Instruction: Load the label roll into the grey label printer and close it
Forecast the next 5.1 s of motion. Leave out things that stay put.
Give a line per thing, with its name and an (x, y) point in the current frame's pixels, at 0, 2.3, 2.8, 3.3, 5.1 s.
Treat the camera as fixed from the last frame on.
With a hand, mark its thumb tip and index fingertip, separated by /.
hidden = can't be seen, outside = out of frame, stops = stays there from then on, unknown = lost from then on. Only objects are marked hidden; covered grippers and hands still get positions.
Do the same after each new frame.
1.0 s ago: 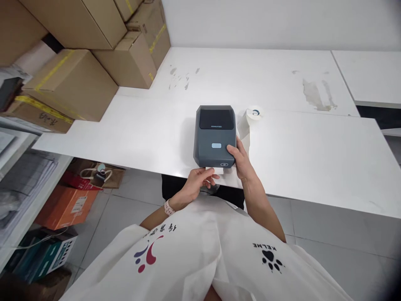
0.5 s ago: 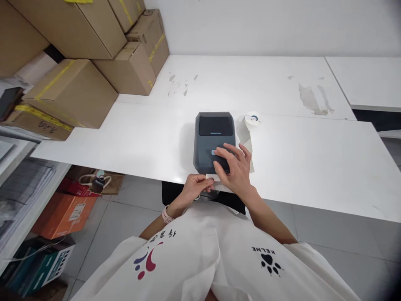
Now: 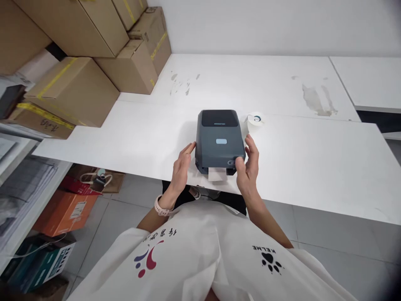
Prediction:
grey label printer with hinged lid: (219, 140) (218, 121) (217, 120) (216, 119) (217, 142)
large white label roll: (255, 122) (252, 121) (216, 136) (214, 136) hidden
left hand: (187, 153)/(194, 143) (202, 143)/(193, 120) unknown
right hand: (237, 159)/(245, 138) (249, 129)/(248, 115) (216, 146)/(209, 133) (211, 152)/(207, 140) (229, 153)/(236, 137)

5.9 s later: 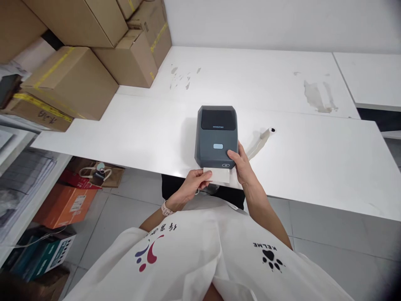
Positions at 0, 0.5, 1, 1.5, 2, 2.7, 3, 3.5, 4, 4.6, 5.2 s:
grey label printer with hinged lid: (217, 137) (216, 136) (216, 136) (216, 136) (216, 138) (217, 115) stops
large white label roll: hidden hidden hidden hidden hidden (214, 131) (213, 131) (262, 107) (257, 111) stops
thin white label roll: (269, 132) (269, 132) (269, 132) (269, 132) (269, 132) (269, 132) (269, 132) (269, 132) (269, 132) (284, 129) (213, 135)
left hand: (212, 172)/(206, 185) (197, 169)/(192, 178) (207, 163)/(193, 140) (207, 165)/(193, 138) (195, 158)/(193, 141) (200, 137)/(197, 125) stops
right hand: (227, 150)/(231, 136) (218, 157)/(218, 139) (235, 155)/(239, 140) (254, 153)/(252, 139) (239, 156)/(238, 144) (231, 80)/(252, 39) (212, 138)/(201, 115) (253, 125)/(249, 95) (256, 119)/(259, 102) (273, 134)/(258, 124) (212, 140)/(207, 133)

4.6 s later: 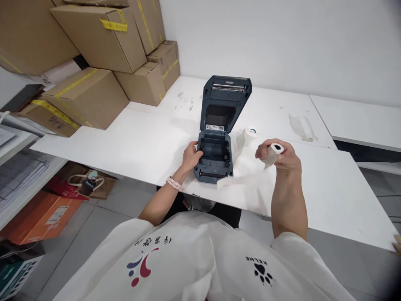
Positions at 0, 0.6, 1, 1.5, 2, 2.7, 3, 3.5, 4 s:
grey label printer with hinged lid: (216, 134) (217, 133) (216, 133) (216, 133) (216, 141) (216, 154) stops
thin white label roll: (274, 151) (212, 152) (213, 151) (213, 151) (213, 151) hidden hidden hidden hidden
left hand: (200, 153)/(200, 143) (202, 153)/(199, 143) (207, 151)/(202, 140) (208, 151)/(197, 140) (217, 194)/(222, 183) (207, 161)/(200, 151) (208, 162)/(203, 153) (215, 183)/(211, 196) (196, 178)/(196, 180)
right hand: (265, 155)/(253, 146) (211, 156)/(207, 149) (213, 176)/(207, 168) (212, 179)/(206, 172) unknown

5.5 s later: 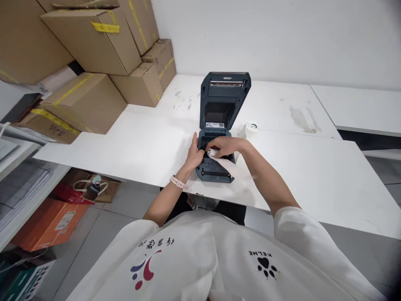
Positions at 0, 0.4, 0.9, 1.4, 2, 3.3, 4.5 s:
grey label printer with hinged lid: (216, 130) (217, 131) (216, 131) (216, 131) (216, 129) (217, 131) (218, 150)
large white label roll: (251, 130) (251, 130) (251, 130) (245, 129) (213, 146) stops
thin white label roll: (213, 152) (276, 148) (265, 148) stops
left hand: (204, 151)/(194, 130) (205, 151)/(196, 131) (204, 152)/(195, 132) (204, 152)/(196, 131) (204, 152)/(196, 132) (210, 158)/(197, 143) unknown
right hand: (217, 156)/(207, 153) (268, 153)/(268, 147) (256, 138)/(259, 123) (234, 139)/(228, 126) (212, 154)/(207, 141) (215, 170)/(211, 164) (229, 162)/(238, 148)

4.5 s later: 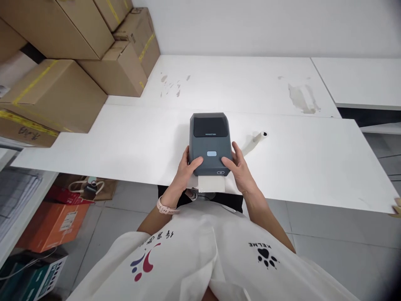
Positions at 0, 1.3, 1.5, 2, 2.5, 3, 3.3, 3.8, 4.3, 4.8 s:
grey label printer with hinged lid: (211, 144) (210, 145) (210, 145) (210, 146) (209, 142) (210, 146) (211, 145) (208, 124) stops
large white label roll: (208, 138) (208, 138) (208, 138) (208, 138) (208, 138) (208, 138) (208, 138) (208, 138) (206, 137) (257, 112)
right hand: (222, 156)/(232, 139) (213, 166)/(214, 149) (206, 169)/(202, 158) (230, 160)/(231, 144) (236, 159)/(231, 143) (234, 161)/(233, 145) (237, 160)/(234, 142) (220, 90)/(249, 42) (207, 148)/(193, 121) (249, 125)/(249, 100)

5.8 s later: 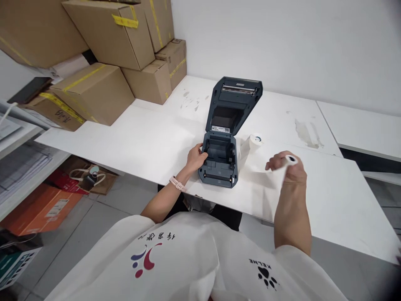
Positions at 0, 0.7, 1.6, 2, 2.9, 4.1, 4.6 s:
grey label printer with hinged lid: (222, 135) (222, 134) (222, 134) (223, 134) (221, 155) stops
thin white label roll: (288, 161) (215, 152) (218, 152) (218, 153) hidden hidden hidden
left hand: (205, 155)/(206, 145) (205, 154)/(206, 145) (213, 152)/(205, 142) (214, 182)/(198, 160) (213, 164)/(206, 154) (219, 188)/(216, 198) (198, 166)/(200, 155)
right hand: (283, 165)/(274, 160) (214, 156)/(213, 150) (216, 177)/(209, 171) (275, 83)/(252, 77) (230, 163)/(232, 154) (223, 161)/(234, 144) (228, 160)/(240, 147)

